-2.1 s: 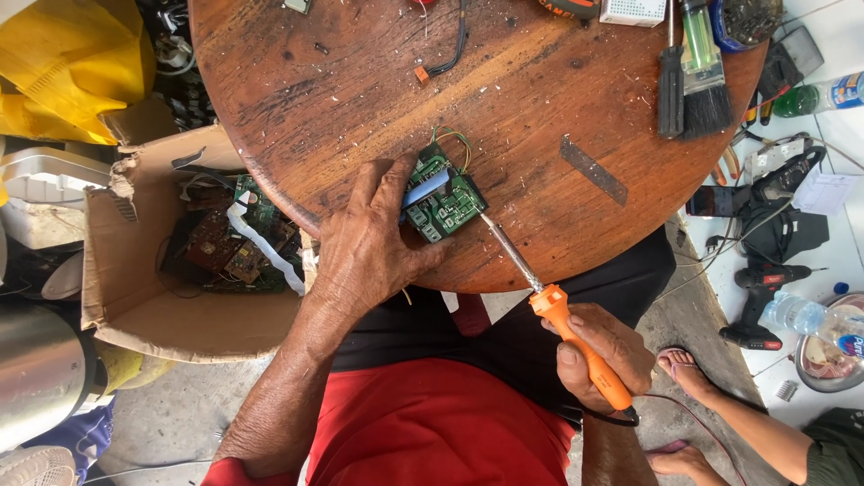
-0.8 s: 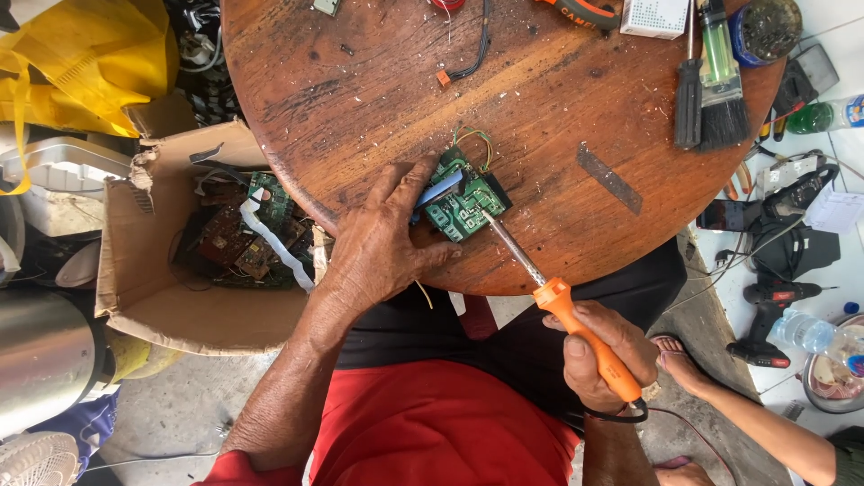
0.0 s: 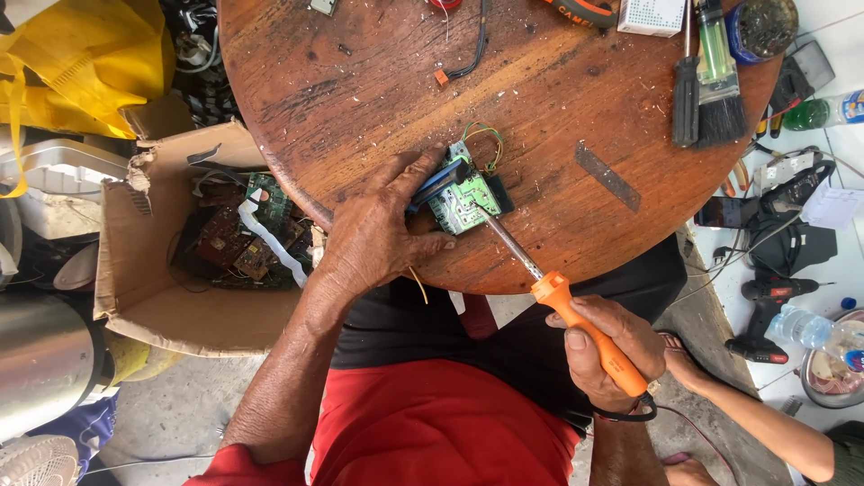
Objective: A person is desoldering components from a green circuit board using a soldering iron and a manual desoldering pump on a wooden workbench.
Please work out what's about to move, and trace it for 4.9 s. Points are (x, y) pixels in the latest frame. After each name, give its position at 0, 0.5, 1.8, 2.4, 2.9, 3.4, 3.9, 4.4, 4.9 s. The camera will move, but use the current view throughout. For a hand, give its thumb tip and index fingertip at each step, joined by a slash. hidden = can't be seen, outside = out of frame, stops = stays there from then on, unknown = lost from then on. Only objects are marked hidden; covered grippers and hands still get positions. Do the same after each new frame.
left hand: (447, 245)/(436, 148) (447, 244)/(440, 148) (449, 242)/(442, 148) (446, 243)/(440, 145) (451, 243)/(439, 146) (464, 243)/(433, 150) (472, 244)/(432, 152) stops
right hand: (573, 331)/(578, 307) (573, 333)/(578, 308) (570, 336)/(576, 313) (566, 332)/(570, 310) (567, 331)/(572, 310) (581, 323)/(583, 299) (577, 322)/(582, 300) (535, 332)/(544, 312) (539, 328)/(548, 304)

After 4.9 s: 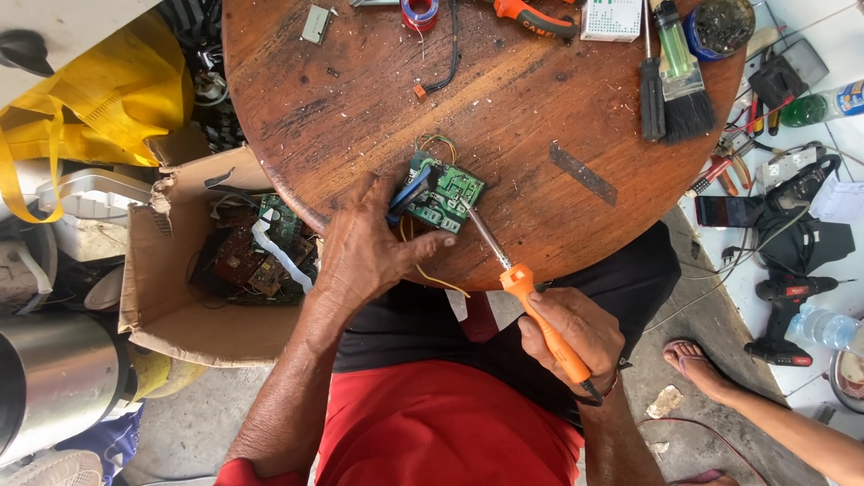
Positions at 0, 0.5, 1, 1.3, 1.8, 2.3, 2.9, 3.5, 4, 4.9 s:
orange-handled soldering iron: (518, 281) (513, 282) (515, 281) (516, 283) (518, 283) (518, 284) (520, 284) (519, 285) (533, 299) (541, 301)
blue and silver desoldering pump: (406, 196) (345, 184) (341, 163) (383, 163) (395, 167) (392, 168) (401, 174) (395, 175) (301, 190) (294, 150)
left hand: (452, 238)/(406, 163) (356, 194)/(386, 203) (337, 173)/(366, 148) (388, 173)/(396, 139) (403, 178)/(417, 150) (399, 179)/(412, 150) (440, 176)/(415, 138) (423, 180)/(393, 136) (211, 231)/(310, 169) (218, 158)/(280, 96)
right hand: (518, 318)/(527, 294) (516, 320)/(523, 298) (515, 318)/(524, 296) (527, 325)/(538, 303) (529, 325)/(539, 300) (530, 326)/(540, 303) (530, 326)/(542, 302) (530, 326)/(541, 304) (542, 346)/(553, 316) (554, 348)/(567, 320)

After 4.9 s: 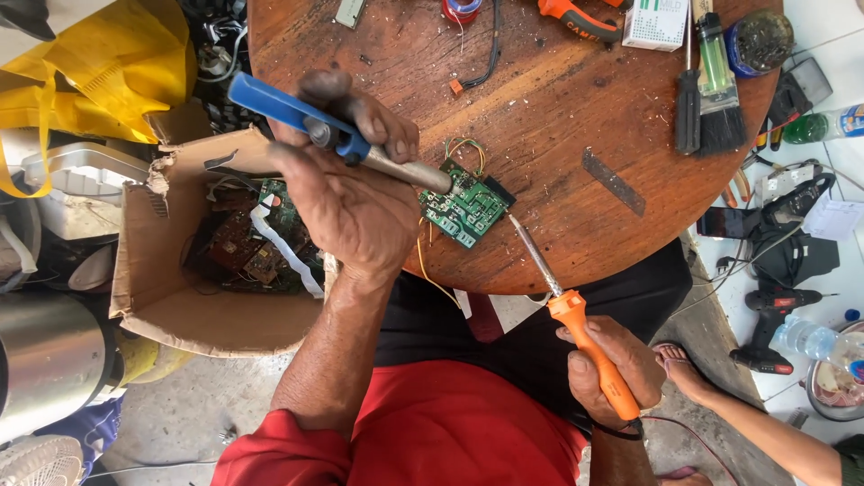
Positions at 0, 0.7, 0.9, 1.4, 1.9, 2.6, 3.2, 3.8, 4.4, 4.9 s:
orange-handled soldering iron: (567, 308) (553, 293) (552, 289) (558, 286) (558, 290) (559, 291) (559, 288) (585, 307) (628, 327) (638, 280)
green circuit board with yellow wires: (464, 204) (464, 204) (464, 204) (464, 204) (464, 204) (464, 204) (464, 204) (464, 204) (464, 204) (488, 224)
blue and silver desoldering pump: (351, 146) (386, 155) (396, 156) (397, 154) (398, 152) (410, 159) (433, 168) (404, 127) (618, 124) (618, 124)
left hand: (272, 151)/(341, 87) (348, 151)/(359, 106) (357, 152)/(370, 110) (360, 152)/(373, 112) (359, 151)/(371, 106) (421, 170)/(390, 108) (446, 178)/(419, 123) (410, 126)/(395, 83) (530, 212)/(487, 99) (498, 275)/(448, 164)
right hand: (579, 356)/(592, 328) (572, 339)/(580, 308) (573, 331)/(578, 303) (583, 324)/(586, 300) (582, 330)/(587, 305) (583, 333)/(589, 306) (583, 329)/(587, 303) (611, 352)/(614, 322) (650, 375)/(653, 342) (606, 346)/(638, 321)

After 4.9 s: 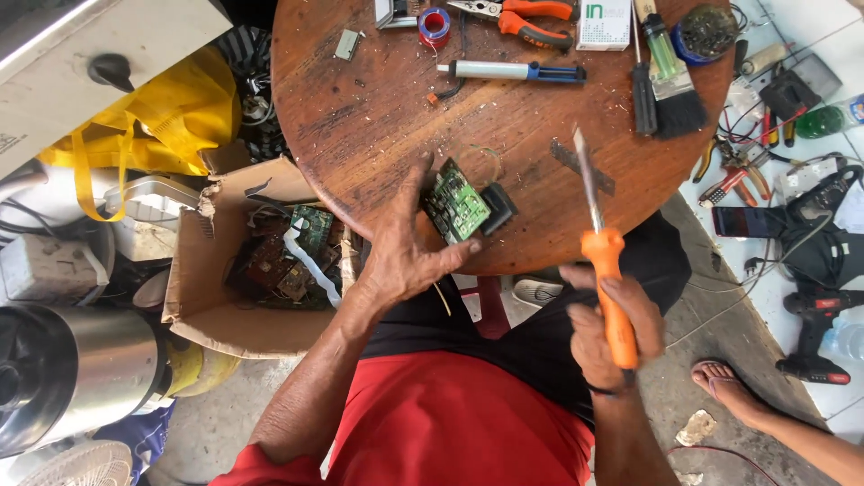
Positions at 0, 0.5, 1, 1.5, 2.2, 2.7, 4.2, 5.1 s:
orange-handled soldering iron: (602, 247) (581, 201) (574, 213) (590, 234) (617, 224) (628, 271) (538, 326) (520, 319)
green circuit board with yellow wires: (459, 203) (492, 243) (495, 255) (504, 249) (514, 238) (543, 227) (423, 200) (403, 201)
left hand: (473, 249)/(423, 156) (500, 288)/(465, 185) (496, 300)/(479, 203) (503, 291)/(480, 207) (521, 286)/(490, 186) (506, 258)/(530, 244) (405, 205)/(401, 177) (391, 216)/(386, 185)
right hand: (579, 312)/(605, 284) (524, 276)/(581, 240) (514, 280)/(572, 246) (528, 283)/(583, 271) (553, 262)/(615, 258) (513, 274)/(592, 302) (552, 368)/(540, 351) (536, 356)/(524, 340)

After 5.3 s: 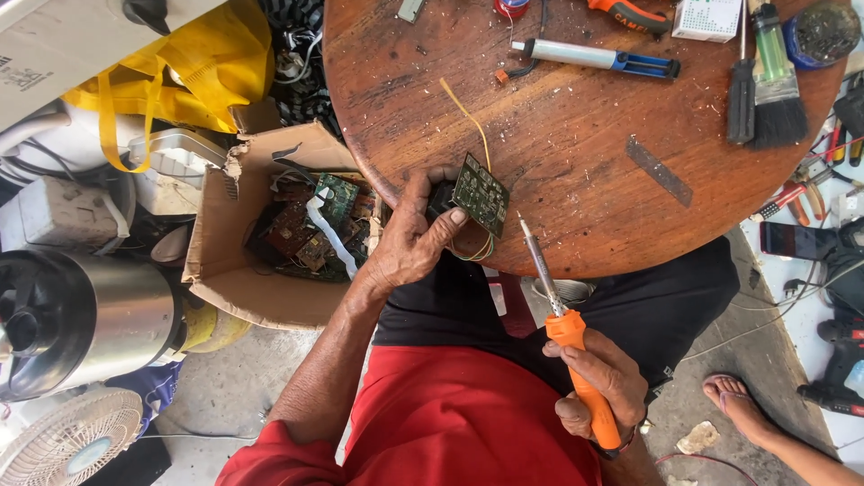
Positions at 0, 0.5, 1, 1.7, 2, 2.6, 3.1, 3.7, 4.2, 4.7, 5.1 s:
orange-handled soldering iron: (564, 327) (562, 308) (559, 296) (564, 294) (567, 271) (551, 271) (548, 267) (543, 266) (534, 270) (536, 272) (543, 267)
green circuit board with yellow wires: (479, 196) (463, 184) (465, 186) (484, 197) stops
left hand: (459, 212)/(456, 173) (441, 188)/(438, 167) (454, 202)/(425, 158) (476, 213)/(457, 171) (453, 207)/(456, 161) (469, 205)/(455, 166) (455, 208)/(449, 174) (451, 209)/(447, 177) stops
right hand: (564, 367)/(571, 351) (566, 357)/(577, 326) (558, 350)/(581, 309) (567, 344)/(587, 304) (590, 312)/(590, 285) (574, 304)/(574, 280) (568, 301)/(570, 276) (563, 301)/(568, 276) (541, 305)/(555, 282) (545, 306)/(557, 285) (554, 302)/(566, 280)

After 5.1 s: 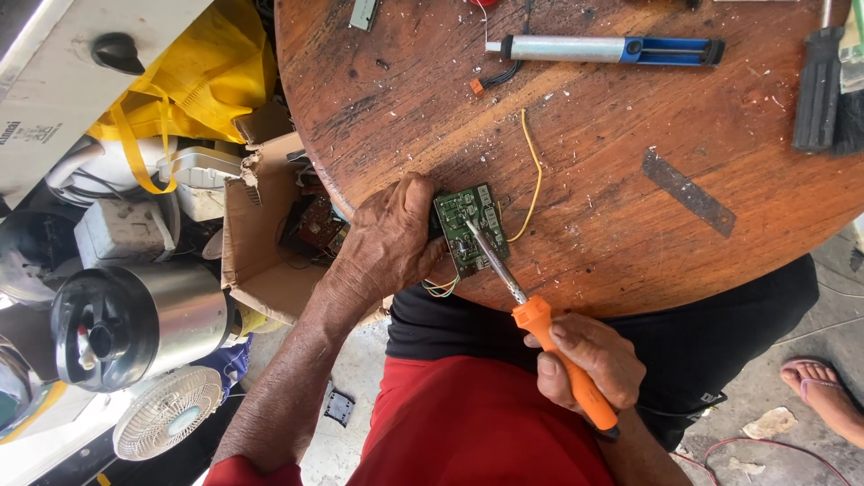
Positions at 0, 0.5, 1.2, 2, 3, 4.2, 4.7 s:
orange-handled soldering iron: (533, 315) (543, 304) (535, 309) (521, 317) (536, 310) (515, 307) (521, 306)
right hand: (545, 354)/(557, 333) (566, 343)/(568, 316) (549, 351)/(561, 326) (525, 356)/(542, 335) (543, 355)/(555, 329) (514, 343)/(529, 323) (521, 345)/(537, 326)

